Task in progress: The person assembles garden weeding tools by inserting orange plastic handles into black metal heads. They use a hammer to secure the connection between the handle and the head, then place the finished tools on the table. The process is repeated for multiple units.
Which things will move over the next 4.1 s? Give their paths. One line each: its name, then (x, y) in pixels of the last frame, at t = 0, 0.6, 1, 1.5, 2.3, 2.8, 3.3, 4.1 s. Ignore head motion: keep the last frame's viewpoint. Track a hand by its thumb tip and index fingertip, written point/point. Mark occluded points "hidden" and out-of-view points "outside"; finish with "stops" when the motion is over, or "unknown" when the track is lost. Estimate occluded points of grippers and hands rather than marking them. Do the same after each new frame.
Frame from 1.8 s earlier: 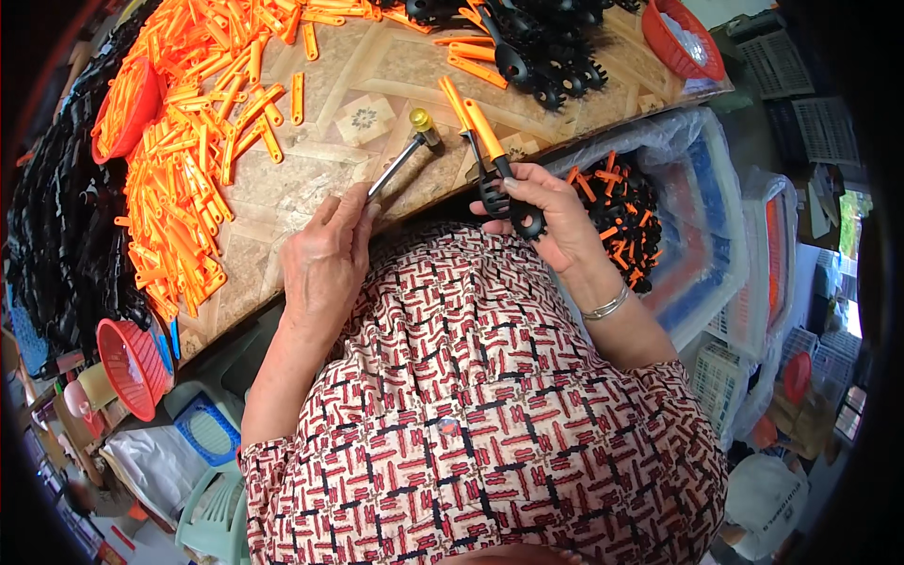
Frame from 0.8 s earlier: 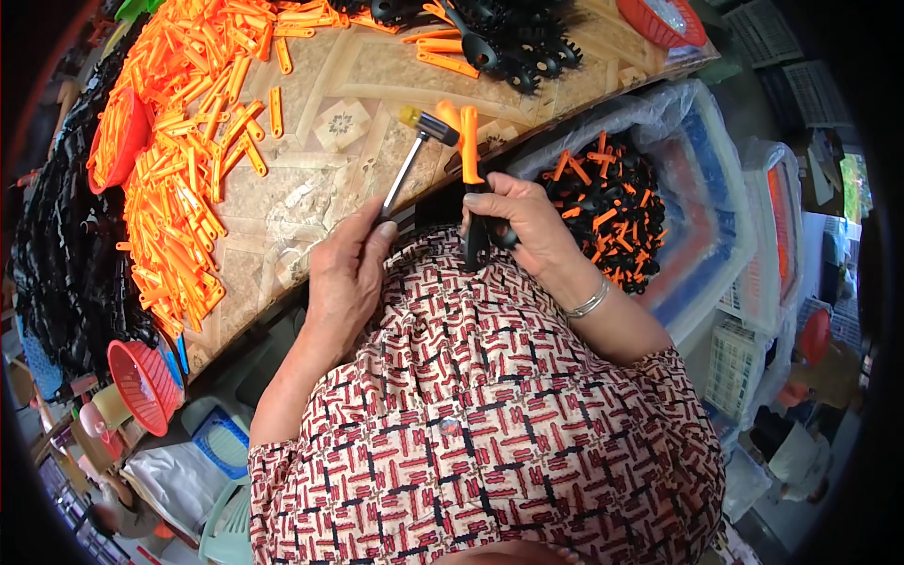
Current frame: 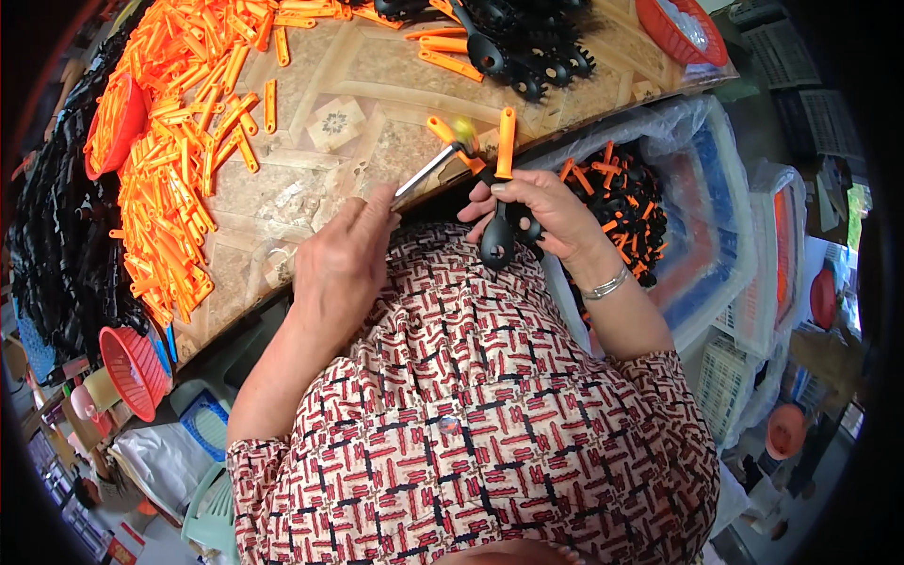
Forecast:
small mallet with yellow and black head: (412, 181) (407, 168) (416, 163) (410, 187) (316, 158) (353, 145) (278, 202) (226, 247)
pair of black pasta spoons with orange handles: (496, 181) (475, 184) (474, 175) (476, 175) (645, 198) hidden hidden hidden
left hand: (379, 216)/(391, 174) (371, 212)/(382, 173) (380, 206)/(399, 169) (365, 229)/(378, 192) (306, 202)/(300, 170) (331, 202)/(327, 166) (265, 247)/(253, 216) (286, 95)/(289, 86)
right hand: (495, 184)/(476, 191) (478, 185)/(466, 204) (475, 177)/(463, 193) (480, 177)/(465, 191) (667, 191)/(671, 168) (527, 37)/outside (493, 47)/(482, 24) (496, 200)/(501, 189)

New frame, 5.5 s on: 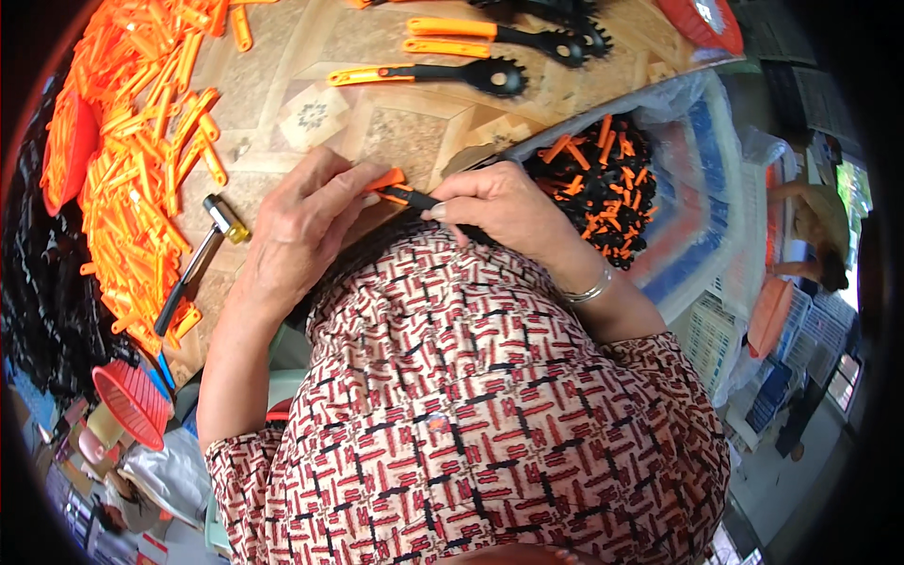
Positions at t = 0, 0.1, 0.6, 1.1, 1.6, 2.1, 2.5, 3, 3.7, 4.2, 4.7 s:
black pasta spoon with orange handle: (424, 202) (417, 200) (412, 199) (410, 196) (392, 188) (297, 207) (286, 201) stops
black pasta spoon with orange handle: (428, 72) (428, 72) (428, 72) (428, 72) (428, 72) (428, 72) (394, 77) (381, 93) (364, 119) stops
orange plastic handle cover: (379, 182) (363, 181) (363, 191) (367, 192) (341, 179) (255, 217) (214, 220) stops
orange plastic handle cover: hidden hidden hidden hidden hidden hidden hidden (215, 110) (214, 136) (333, 129) (342, 122)
left hand: (356, 198)/(381, 166) (358, 195)/(376, 160) (372, 209)/(392, 173) (385, 214)/(400, 171) (386, 193)/(403, 161) (310, 207)/(315, 177) (225, 112)/(201, 124) (216, 112)/(202, 112) (219, 145)/(222, 131) (339, 122)/(343, 107) (338, 140)/(355, 113)
right hand: (433, 213)/(430, 220) (433, 212)/(440, 224) (438, 211)/(444, 224) (443, 206)/(468, 213) (417, 188)/(461, 205) (417, 163)/(461, 156) (409, 90)/(412, 68) (397, 104)/(394, 79) (388, 127)/(376, 99) (385, 129)/(383, 110) (385, 130)/(373, 105)

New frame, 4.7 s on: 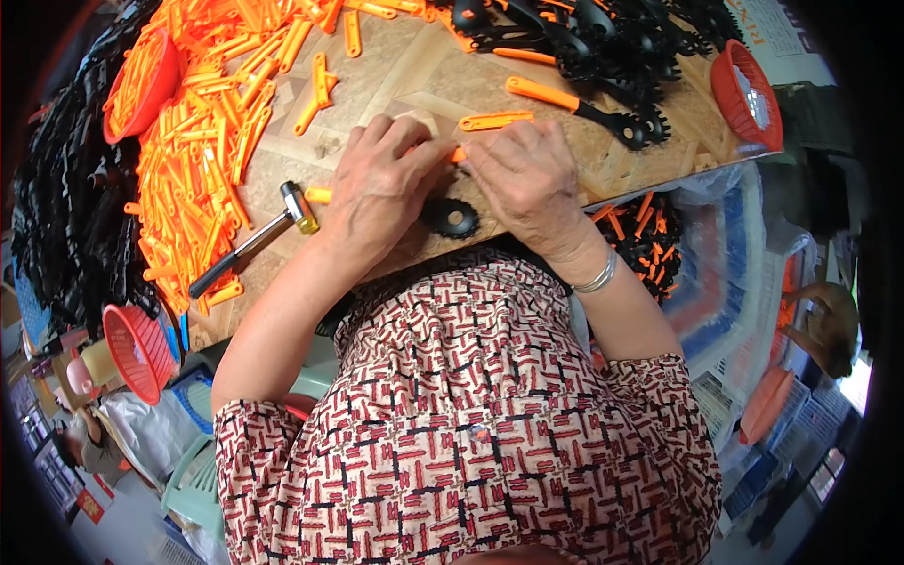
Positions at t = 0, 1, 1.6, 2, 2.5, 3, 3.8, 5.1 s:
black pasta spoon with orange handle: (468, 154) (457, 177) stops
black pasta spoon with orange handle: (586, 110) (567, 119) (514, 116) (523, 128) stops
black pasta spoon with orange handle: hidden hidden hidden hidden outside (434, 58) (405, 83) (439, 232)
orange plastic handle cover: (452, 154) hidden (402, 179) stops
orange plastic handle cover: (496, 120) (484, 121) (420, 98) (339, 75) (327, 81) (326, 82) (372, 97) (392, 227)
left hand: (431, 165)/(453, 146) (462, 118)/(467, 101) (404, 103)/(407, 88) (335, 82)/(330, 70) (324, 89)/(321, 78) (318, 91)/(325, 77) (360, 93)/(362, 85) (250, 233)/(239, 212)
right hand: (476, 169)/(471, 144) (557, 122)/(562, 107) (510, 112)/(516, 97) (363, 10)/(355, 8) outside (444, 66)/(457, 58) (403, 94)/(398, 82) (429, 228)/(442, 245)

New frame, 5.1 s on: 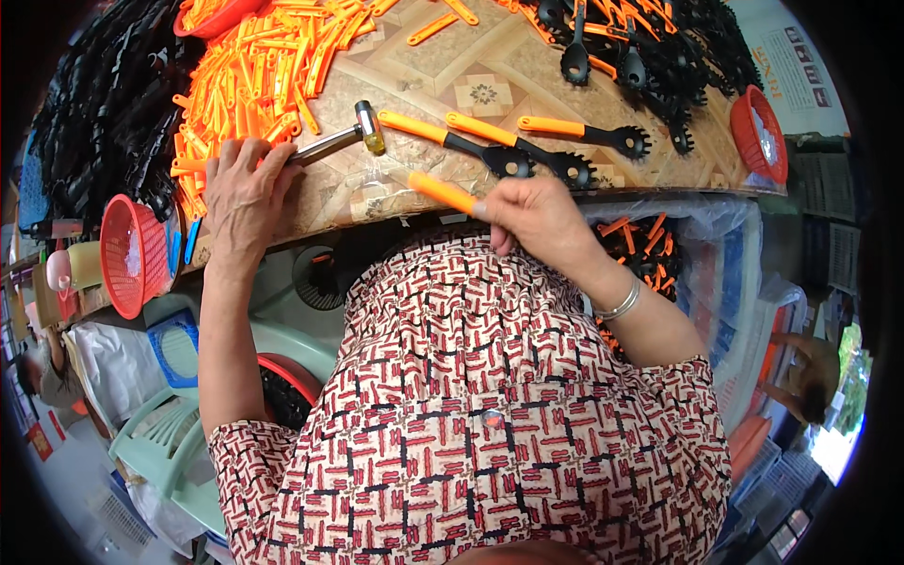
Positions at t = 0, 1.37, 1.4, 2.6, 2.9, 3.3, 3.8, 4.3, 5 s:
small mallet with yellow and black head: (311, 150) (405, 160) (399, 157) (340, 139) (365, 138) (432, 191) (417, 183) (394, 139) (430, 157)
black pasta spoon with orange handle: (456, 141) (456, 141) (456, 141) (456, 141) (478, 114) (520, 196) (519, 193) hidden hidden
black pasta spoon with orange handle: (525, 147) (525, 147) (525, 147) (525, 147) (525, 147) (525, 147) (525, 147) (525, 147) (561, 165)
black pasta spoon with orange handle: (483, 210) (506, 193) (505, 191) hidden hidden hidden hidden hidden hidden
orange plastic handle cover: (414, 126) (414, 126) (414, 126) (414, 126) (414, 126) (496, 165) (496, 163) hidden hidden
orange plastic handle cover: (482, 129) (482, 129) (482, 129) (482, 129) (482, 129) (482, 129) (482, 129) (482, 129) (535, 129)
orange plastic handle cover: (442, 191) (481, 155) (480, 154) hidden hidden hidden hidden hidden hidden
left hand: (289, 171)/(285, 146) (398, 199)/(400, 160) (394, 190)/(393, 151) (337, 167)/(333, 150) (358, 169)/(353, 145) (408, 212)/(412, 180) (382, 210)/(392, 179) (386, 165)/(388, 142) (418, 177)/(420, 150)
right hand: (475, 204)/(483, 225) (502, 189)/(498, 205) (501, 189)/(498, 205) (642, 182)/(645, 172) (496, 132)/(497, 118) (520, 213)/(520, 222) (513, 208)/(507, 211) (577, 143)/(587, 124) (559, 185)/(565, 170)

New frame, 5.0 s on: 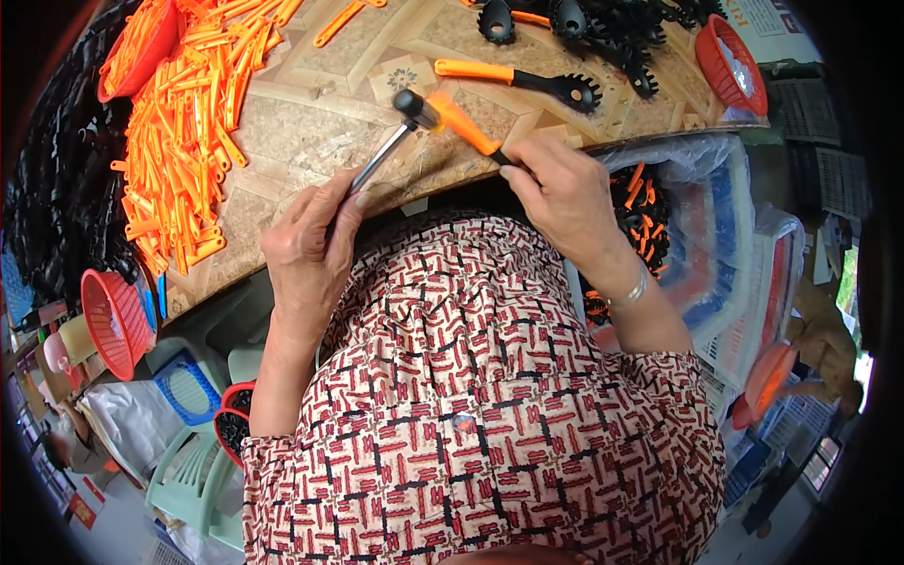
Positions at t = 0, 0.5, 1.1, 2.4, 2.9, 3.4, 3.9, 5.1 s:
small mallet with yellow and black head: (370, 168) (391, 171) (290, 135) (339, 138) (342, 147) (282, 32) (344, 47) (464, 87)
black pasta spoon with orange handle: (500, 157) (491, 184) (618, 219) hidden hidden hidden hidden hidden
black pasta spoon with orange handle: (523, 79) (523, 79) (523, 79) (586, 203) hidden hidden hidden hidden
black pasta spoon with orange handle: hidden hidden hidden outside outside (494, 152) (489, 166) (493, 163)
orange plastic handle cover: (463, 124) (468, 155) (590, 216) hidden hidden hidden hidden hidden
orange plastic handle cover: (339, 23) (339, 23) (339, 23) (339, 23) (339, 23) (339, 23) (387, 67) (460, 138)
left hand: (357, 197)/(353, 169) (356, 205)/(364, 171) (295, 171)/(298, 144) (327, 195)/(321, 146) (328, 184)/(321, 149) (299, 51)/(290, 35) (363, 84)/(367, 82) (441, 120)/(435, 112)
right hand: (507, 173)/(511, 156) (494, 196)/(491, 186) (630, 135)/(631, 125) (595, 200)/(596, 204) outside (513, 187)/(506, 153) (504, 184)/(492, 154) (508, 176)/(489, 142)

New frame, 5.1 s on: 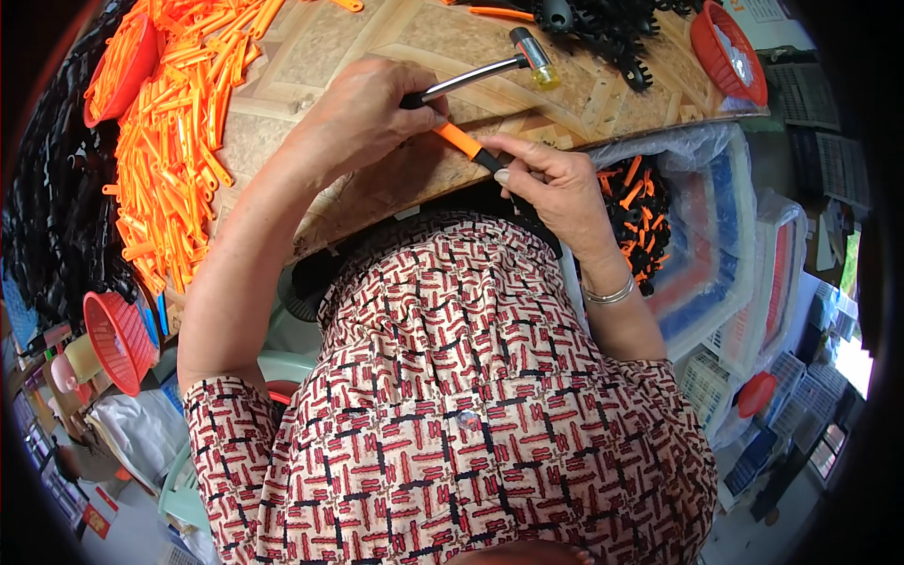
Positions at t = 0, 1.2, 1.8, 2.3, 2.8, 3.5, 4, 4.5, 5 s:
small mallet with yellow and black head: (455, 83) (377, 73) (439, 169) (365, 122) (256, 143) (259, 163) (180, 133) (300, 43) (211, 99)
black pasta spoon with orange handle: (487, 160) (506, 169) (506, 175) (500, 172) (629, 190) hidden hidden hidden hidden
black pasta spoon with orange handle: hidden hidden hidden hidden outside (526, 33) outside outside (479, 107)
orange plastic handle cover: (453, 136) (475, 133) (478, 134) (471, 134) (607, 194) hidden hidden hidden hidden
bunch of orange plastic handle covers: hidden hidden hidden hidden hidden hidden outside (311, 41) (290, 84)
left hand: (433, 118)/(426, 109) (375, 117)/(377, 84) (377, 206)/(415, 171) (347, 171)/(354, 125) (261, 177)/(249, 145) (266, 203)/(253, 170) (200, 151)/(182, 138) (304, 65)/(284, 62) (227, 122)/(209, 113)
right hand: (503, 170)/(483, 138) (515, 185)/(503, 153) (509, 192)/(505, 168) (504, 189)/(501, 170) (668, 102)/(674, 84) (536, 43)/outside outside outside (489, 120)/(489, 78)

